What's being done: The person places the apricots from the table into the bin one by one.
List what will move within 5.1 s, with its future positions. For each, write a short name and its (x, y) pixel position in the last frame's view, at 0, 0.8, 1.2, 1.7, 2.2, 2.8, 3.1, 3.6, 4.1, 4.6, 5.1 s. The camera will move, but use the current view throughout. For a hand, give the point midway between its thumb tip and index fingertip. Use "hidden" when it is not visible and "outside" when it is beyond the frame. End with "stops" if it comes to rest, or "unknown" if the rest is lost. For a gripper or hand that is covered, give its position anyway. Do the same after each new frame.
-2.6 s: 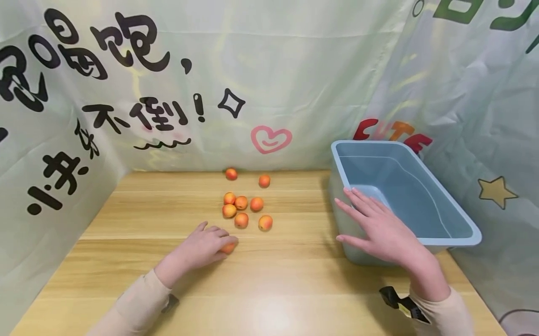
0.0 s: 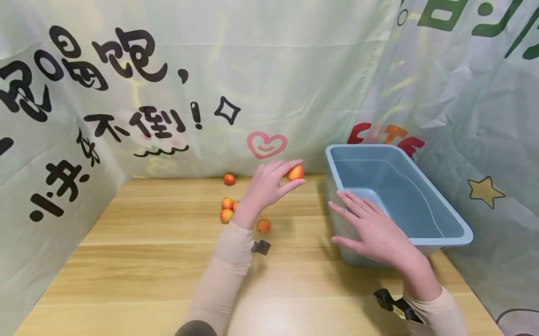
orange-red apricot: (296, 173) (324, 166) (334, 167) (341, 168) (349, 180) hidden hidden hidden hidden hidden hidden
left hand: (307, 173) (337, 166) (342, 169) (348, 170) (354, 172) (340, 177) (330, 181) (310, 193) (293, 210) (280, 225) (275, 229)

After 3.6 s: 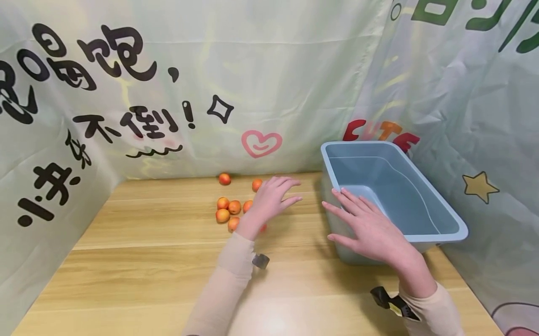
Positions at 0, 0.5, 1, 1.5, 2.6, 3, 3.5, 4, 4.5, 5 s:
orange-red apricot: (261, 226) (261, 226) (261, 226) (262, 224) (282, 217) (290, 209) (300, 196) (313, 182) (330, 168) (345, 171)
left hand: (305, 191) (289, 209) (276, 224) (271, 228) (291, 220) (299, 211) (311, 197) (323, 184) (339, 169) (353, 172)

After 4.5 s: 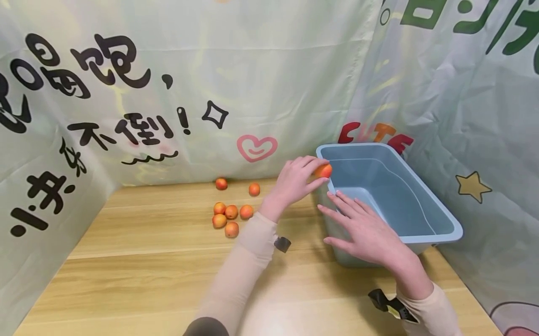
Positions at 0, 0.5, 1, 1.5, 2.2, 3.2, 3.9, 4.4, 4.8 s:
orange-red apricot: (324, 171) (340, 173) hidden hidden hidden hidden hidden hidden hidden
left hand: (334, 172) (347, 174) (331, 180) (311, 190) (288, 203) (254, 227) (240, 232) stops

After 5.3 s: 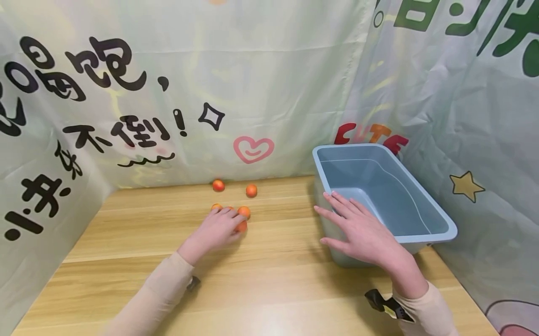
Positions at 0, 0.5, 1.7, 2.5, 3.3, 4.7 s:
orange-red apricot: (241, 226) (255, 213) (284, 191) (307, 174) (326, 172) hidden
left hand: (248, 225) (261, 215) (292, 191) (315, 175) (335, 173) (326, 184)

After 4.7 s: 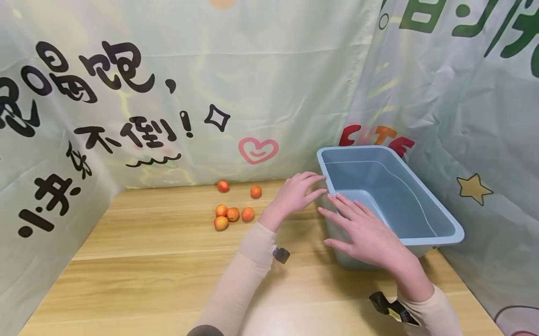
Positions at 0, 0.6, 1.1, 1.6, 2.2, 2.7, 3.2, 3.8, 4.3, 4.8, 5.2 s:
orange-red apricot: (248, 215) (248, 215) hidden hidden (249, 213) (252, 214) (259, 214) (270, 211) (281, 205) (293, 194) (302, 184)
left hand: (331, 185) (301, 195) (284, 200) (268, 210) (258, 215) (260, 216) (268, 214) (280, 212) (291, 206) (303, 196) (313, 185)

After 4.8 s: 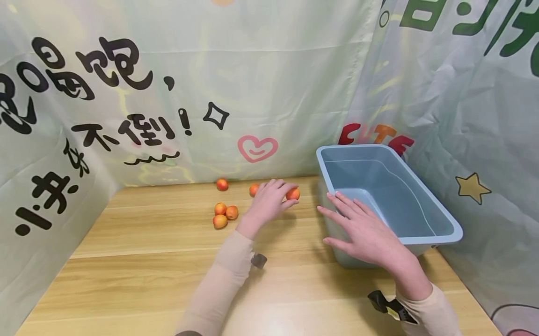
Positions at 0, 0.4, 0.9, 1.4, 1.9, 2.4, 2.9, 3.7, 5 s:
orange-red apricot: (292, 193) (301, 183) (318, 171) (332, 168) (349, 189) (366, 188) stops
orange-red apricot: (254, 190) (254, 190) (254, 190) (254, 190) (254, 190) (254, 190) hidden hidden (269, 191)
left hand: (302, 194) (312, 184) (328, 171) (342, 170) (338, 175) (315, 179) (290, 179) (269, 186) (277, 190)

